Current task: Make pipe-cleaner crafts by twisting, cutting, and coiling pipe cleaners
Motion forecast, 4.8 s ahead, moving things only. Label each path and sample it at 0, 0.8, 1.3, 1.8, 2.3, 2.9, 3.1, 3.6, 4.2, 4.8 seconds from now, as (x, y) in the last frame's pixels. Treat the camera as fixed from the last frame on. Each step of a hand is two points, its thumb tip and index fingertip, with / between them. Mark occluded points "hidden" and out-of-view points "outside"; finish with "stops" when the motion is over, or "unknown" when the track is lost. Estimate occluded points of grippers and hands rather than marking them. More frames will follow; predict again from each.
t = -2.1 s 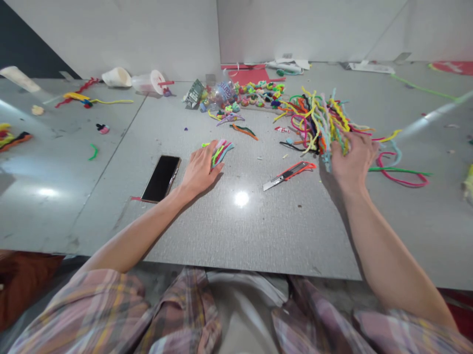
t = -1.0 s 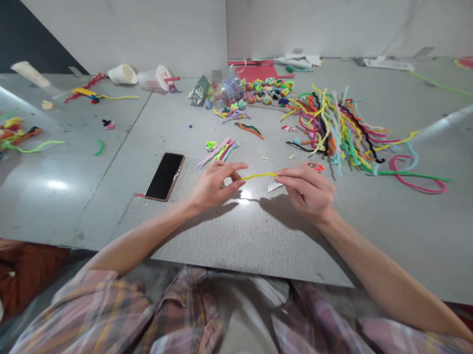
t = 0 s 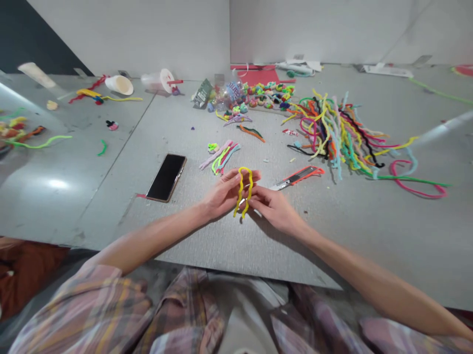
yellow pipe cleaner: (245, 185) (243, 187) (240, 194) (227, 194) (227, 188) (227, 187) (227, 187) (227, 188) (231, 191) (234, 190)
orange utility knife: (299, 177) (299, 177) (299, 177) (299, 177) (289, 177) (283, 178) (289, 169) (277, 183) (272, 185) (271, 188)
left hand: (244, 175)/(244, 175) (244, 173)/(241, 175) (244, 171)/(240, 176) (245, 176)/(238, 178) (239, 173)/(236, 173) (239, 167)/(234, 174) (239, 168)/(235, 174) (241, 167)/(236, 175) (245, 174)/(243, 176) (245, 173)/(245, 177)
right hand: (246, 200)/(244, 202) (247, 201)/(246, 208) (246, 203)/(247, 209) (271, 185)/(268, 187) (290, 179)/(287, 176) (284, 183)/(284, 177) (286, 176)/(287, 163) (274, 183)/(271, 176) (268, 186)/(265, 178) (264, 189)/(265, 185)

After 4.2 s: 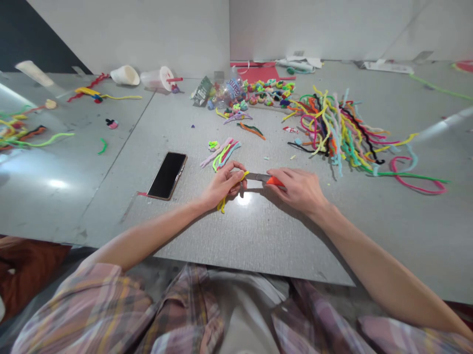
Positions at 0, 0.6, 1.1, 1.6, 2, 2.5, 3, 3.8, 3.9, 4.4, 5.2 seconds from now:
yellow pipe cleaner: (232, 188) (235, 187) (250, 167) (255, 173) (257, 174) (258, 177) (261, 181) (264, 188) stops
orange utility knife: (273, 181) (272, 184) (282, 174) (278, 178) (281, 177) (282, 180) (282, 181) (283, 188) stops
left hand: (246, 170)/(244, 173) (246, 170)/(246, 174) (250, 175)/(252, 179) (250, 179)/(251, 189) (252, 181)/(252, 193) (252, 183)/(252, 194) (252, 187)/(249, 199) (254, 195)/(244, 202) stops
right hand: (269, 183)/(266, 175) (266, 186)/(266, 182) (273, 176)/(275, 171) (271, 179)/(272, 173) (273, 178)/(275, 175) (272, 179)/(275, 178) (273, 180)/(272, 180) (270, 189)/(279, 195) stops

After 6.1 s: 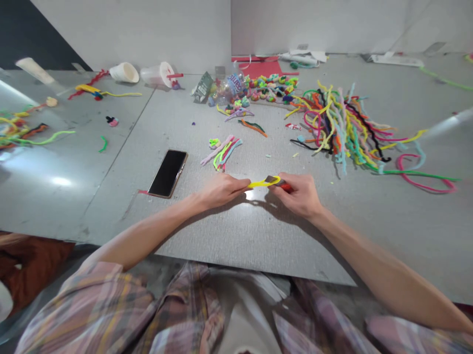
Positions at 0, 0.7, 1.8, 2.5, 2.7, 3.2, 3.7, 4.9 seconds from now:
yellow pipe cleaner: (262, 184) (257, 179) (234, 148) (236, 159) (242, 170) (243, 176) (244, 177) (253, 186)
orange utility knife: (285, 186) (282, 184) (333, 154) (298, 172) (292, 178) (290, 184) (290, 185) (286, 191)
left hand: (251, 188)/(240, 195) (242, 182)/(234, 188) (219, 152)/(212, 159) (222, 159)/(213, 167) (223, 164)/(217, 172) (225, 169)/(222, 175) (226, 170)/(222, 175) (235, 175)/(230, 183)
right hand: (268, 185)/(275, 193) (267, 184)/(281, 193) (315, 153)/(317, 166) (284, 170)/(295, 180) (278, 177)/(288, 185) (271, 182)/(278, 187) (271, 182)/(278, 188) (268, 189)/(270, 194)

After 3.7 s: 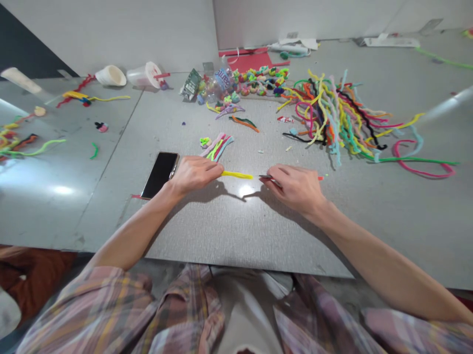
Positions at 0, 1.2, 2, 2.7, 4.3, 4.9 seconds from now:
yellow pipe cleaner: (236, 175) (245, 183) (248, 186) (247, 187) (209, 149) (239, 174)
orange utility knife: (282, 180) (278, 187) (277, 189) (277, 191) hidden (281, 176)
left hand: (218, 169)/(215, 174) (227, 174)/(222, 181) (227, 178)/(223, 185) (230, 181)/(223, 185) (205, 159)/(200, 169) (219, 170)/(215, 176)
right hand: (263, 178)/(271, 183) (259, 186)/(262, 191) stops

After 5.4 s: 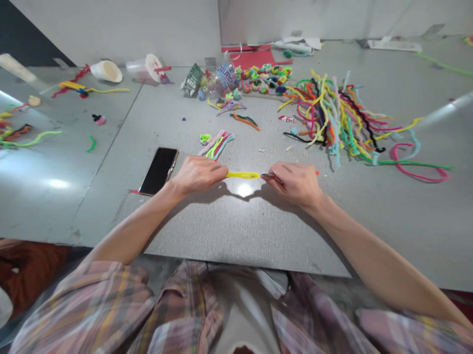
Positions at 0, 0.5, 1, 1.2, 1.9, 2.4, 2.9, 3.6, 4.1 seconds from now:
yellow pipe cleaner: (242, 175) (244, 180) (244, 180) (245, 177) (249, 171) (252, 170) (250, 170) (217, 144) (218, 142)
orange utility knife: (281, 178) (277, 183) (276, 183) (273, 180) (271, 171) (271, 171) (272, 169) (277, 162) (282, 159)
left hand: (225, 171)/(216, 177) (225, 171)/(218, 180) (227, 173)/(220, 180) (228, 176)/(221, 182) (240, 182)/(231, 184) (238, 180)/(233, 184) (234, 182)/(232, 188) (214, 154)/(214, 140) (221, 164)/(221, 150)
right hand: (264, 175)/(272, 180) (260, 181)/(267, 186) (259, 181)/(265, 187) (260, 178)/(265, 182) (259, 172)/(266, 172) (258, 171)/(267, 171) (261, 168)/(269, 169) (269, 165)/(271, 159) (277, 162)/(278, 157)

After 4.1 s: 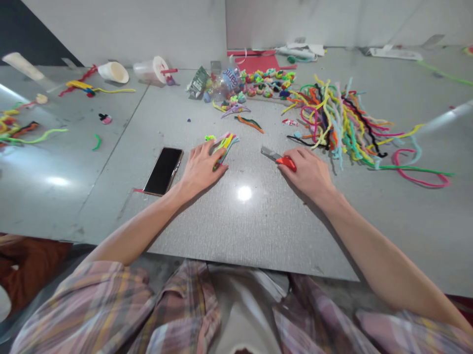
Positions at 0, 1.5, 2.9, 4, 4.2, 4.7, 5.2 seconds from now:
yellow pipe cleaner: (222, 144) (225, 161) (218, 147) (219, 151) (218, 150) hidden hidden
orange utility knife: (286, 161) (288, 161) (290, 162) hidden hidden (301, 163) (301, 163)
bunch of short pastel pipe cleaners: (222, 149) (224, 168) (216, 155) (215, 156) (214, 157) (206, 149) (194, 144)
orange and dark green pipe cleaner bunch: (250, 123) (250, 123) (250, 123) (250, 123) (247, 122) (247, 123) (202, 144)
left hand: (225, 165)/(225, 152) (212, 164)/(222, 154) (206, 159)/(212, 144) (206, 157)/(214, 159) (206, 157)/(213, 158) (214, 155)/(214, 150) (212, 142)/(210, 142)
right hand: (280, 164)/(282, 159) (280, 161)/(283, 161) (281, 163)/(285, 162) (264, 136)/(262, 133) (251, 125)/(252, 120) (254, 123)/(253, 127) (211, 147)/(206, 142)

